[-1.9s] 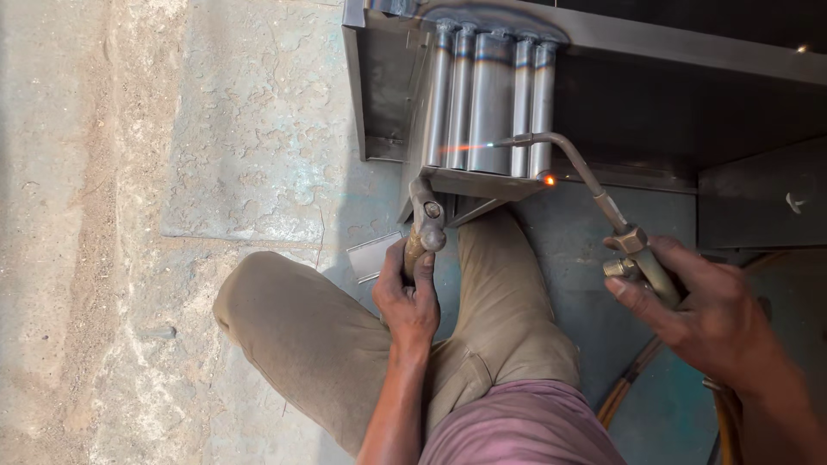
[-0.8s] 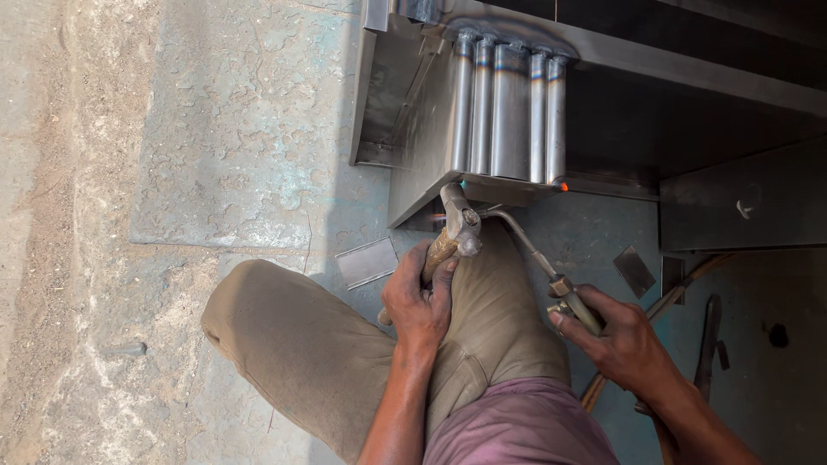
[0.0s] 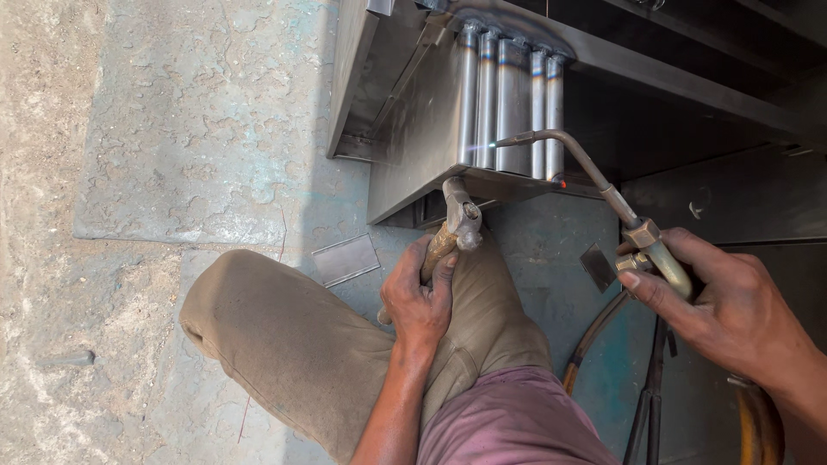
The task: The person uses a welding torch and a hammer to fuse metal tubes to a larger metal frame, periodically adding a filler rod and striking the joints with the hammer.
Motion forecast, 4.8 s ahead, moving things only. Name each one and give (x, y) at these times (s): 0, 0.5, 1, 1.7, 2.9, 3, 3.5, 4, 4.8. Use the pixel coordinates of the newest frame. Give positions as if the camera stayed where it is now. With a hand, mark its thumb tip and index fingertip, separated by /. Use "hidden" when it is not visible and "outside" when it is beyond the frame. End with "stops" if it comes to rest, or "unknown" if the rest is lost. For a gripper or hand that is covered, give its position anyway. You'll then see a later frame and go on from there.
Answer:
gas welding torch with hoses: (642, 234) (630, 242) (628, 235) (624, 230) (629, 225) stops
right hand: (622, 289)/(636, 254) (618, 299)/(631, 242) (619, 294)/(625, 235) (615, 291)/(622, 229) (620, 282)/(623, 221) stops

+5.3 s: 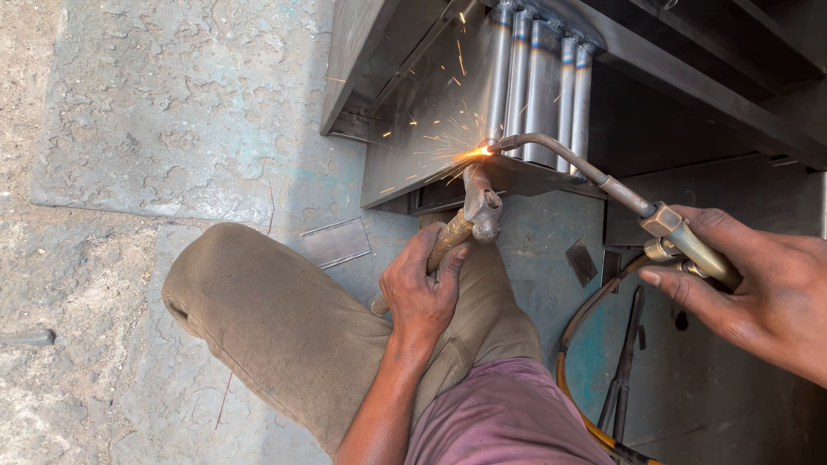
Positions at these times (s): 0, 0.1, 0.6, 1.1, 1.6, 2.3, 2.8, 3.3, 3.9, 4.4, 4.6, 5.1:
ball-peen hammer with wooden handle: (452, 232) (451, 233) (448, 235) (446, 236) (449, 235) (592, 258) (781, 222) (706, 212) (649, 292) (626, 243) (621, 243) (622, 249)
gas welding torch with hoses: (662, 221) (661, 221) (657, 224) (655, 223) (672, 209) outside (786, 311) (780, 300) (726, 276) (697, 274) (699, 277) (678, 279)
left hand: (468, 246)/(440, 226) (467, 246)/(440, 226) (462, 249)/(435, 229) (462, 250)/(435, 230) (462, 249)/(438, 229) (604, 279)/(581, 252) (826, 245)/(719, 248) (725, 240)/(648, 270) (656, 294)/(644, 273) (634, 261)/(622, 239) (629, 254)/(615, 235) (632, 257)/(616, 242)
right hand: (647, 282)/(656, 216) (650, 285)/(657, 221) (643, 286)/(652, 220) (641, 288)/(650, 222) (659, 269)/(675, 211) (791, 337)/(798, 330) (763, 338)/(756, 329) (758, 322)/(754, 314) (721, 293)/(711, 305) (699, 292)/(687, 296) (702, 293)/(691, 290) (681, 298)/(680, 305)

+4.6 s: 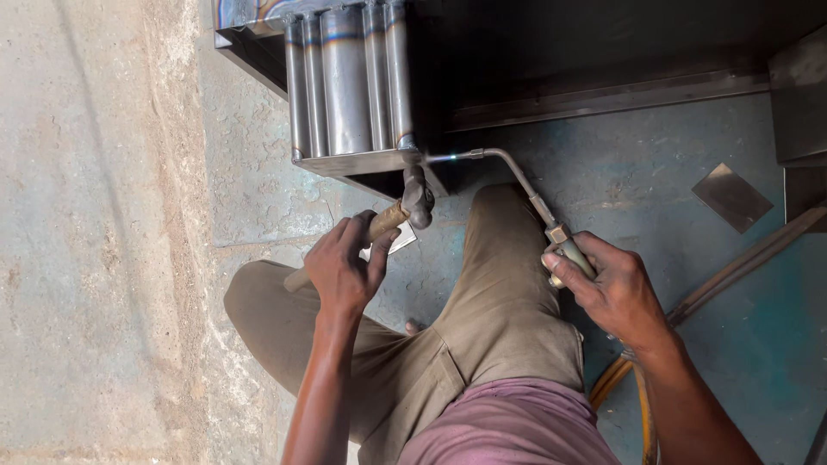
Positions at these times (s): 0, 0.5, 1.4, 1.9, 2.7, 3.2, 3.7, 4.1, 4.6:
ball-peen hammer with wooden handle: (380, 225) (400, 228) (409, 226) (409, 225) (407, 216) stops
gas welding torch with hoses: (557, 234) (529, 241) (535, 239) (535, 238) (531, 231) stops
left hand: (394, 233)/(371, 218) (416, 233)/(393, 221) (424, 230)/(402, 218) (424, 230)/(403, 218) (420, 223)/(400, 212) stops
right hand: (550, 256)/(558, 252) (524, 266)/(539, 273) (530, 267)/(540, 271) (529, 265)/(538, 263) (525, 259)/(538, 265) stops

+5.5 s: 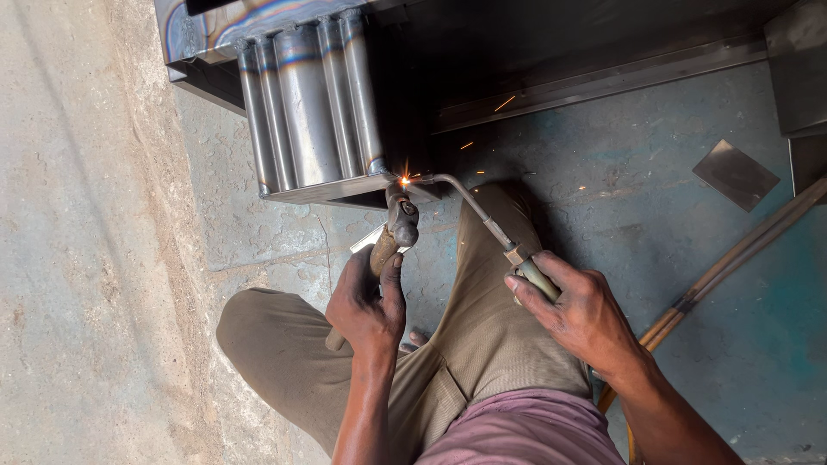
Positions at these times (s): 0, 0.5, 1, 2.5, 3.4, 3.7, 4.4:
gas welding torch with hoses: (517, 254) (515, 254) (516, 253) (591, 237) (522, 258) (518, 259) (514, 260)
left hand: (395, 255)/(377, 245) (397, 254)/(379, 244) (396, 254)/(377, 243) (406, 270)/(386, 248) (387, 260)/(363, 246) stops
right hand: (513, 285)/(528, 288) (513, 284)/(527, 287) (514, 284)/(529, 289) (580, 266)/(592, 264) (516, 289)/(535, 293) (513, 289)/(532, 293) (508, 290)/(527, 292)

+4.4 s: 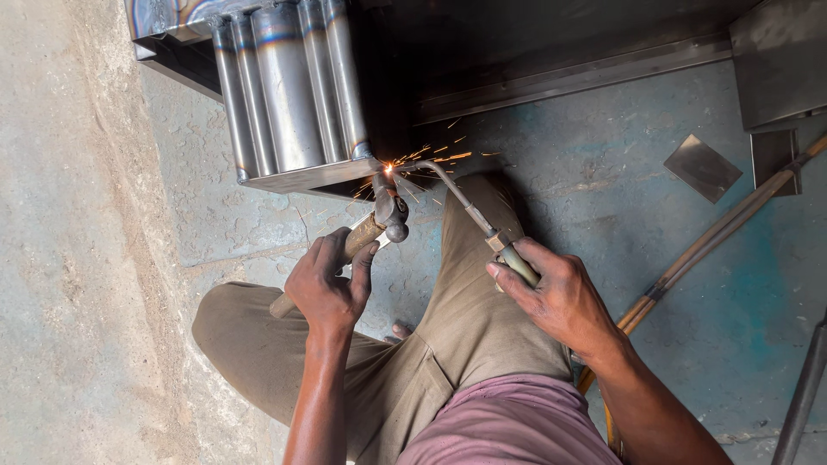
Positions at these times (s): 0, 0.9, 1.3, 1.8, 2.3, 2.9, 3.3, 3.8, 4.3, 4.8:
ball-peen hammer with wooden handle: (360, 236) (368, 245) (353, 246) (401, 300) stops
gas welding torch with hoses: (498, 242) (541, 221) (543, 222) (543, 206) (499, 255) (502, 273) (517, 268) (522, 261) (503, 263) (498, 263)
thin metal filler rod: hidden hidden hidden hidden hidden outside (195, 422) (306, 379) (336, 357) (344, 354)
left hand: (373, 246)/(347, 229) (388, 251)/(364, 237) (370, 247)/(345, 228) (361, 263)/(358, 251) (295, 320)/(290, 317) (2, 448)/outside outside outside/(257, 443) (307, 445)/(295, 436) (318, 433)/(304, 420)
right hand: (493, 271)/(511, 273) (534, 250)/(549, 255) (535, 249)/(550, 248) (527, 233)/(538, 237) (487, 285)/(503, 284) (493, 302)/(513, 307) (510, 296)/(529, 300) (515, 289)/(536, 295) (495, 290)/(515, 296) (490, 290)/(508, 295)

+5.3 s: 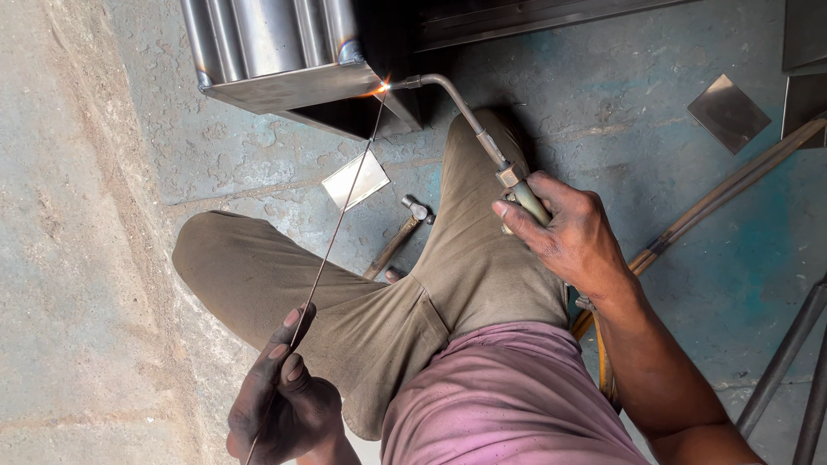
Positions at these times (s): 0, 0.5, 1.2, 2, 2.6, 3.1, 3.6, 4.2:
gas welding torch with hoses: (510, 174) (508, 176) (508, 178) (506, 182) (507, 185) (511, 183) (547, 173) (519, 172)
thin metal filler rod: (322, 267) (319, 269) (313, 277) (317, 282) (305, 276) (263, 270) (164, 211) (132, 245)
left hand: (285, 360)/(272, 344) (280, 359)/(268, 343) (276, 361)/(263, 348) (281, 368)/(266, 354) (246, 371)/(236, 352) (176, 393)/(209, 339) (5, 408)/(29, 342) (48, 383)/(57, 316)
right hand: (499, 209)/(521, 215) (498, 209)/(519, 217) (497, 210)/(517, 215) (496, 213)/(517, 219) (497, 217)/(519, 221) (501, 215)/(522, 219) (528, 209)/(548, 199) (501, 214)/(518, 196)

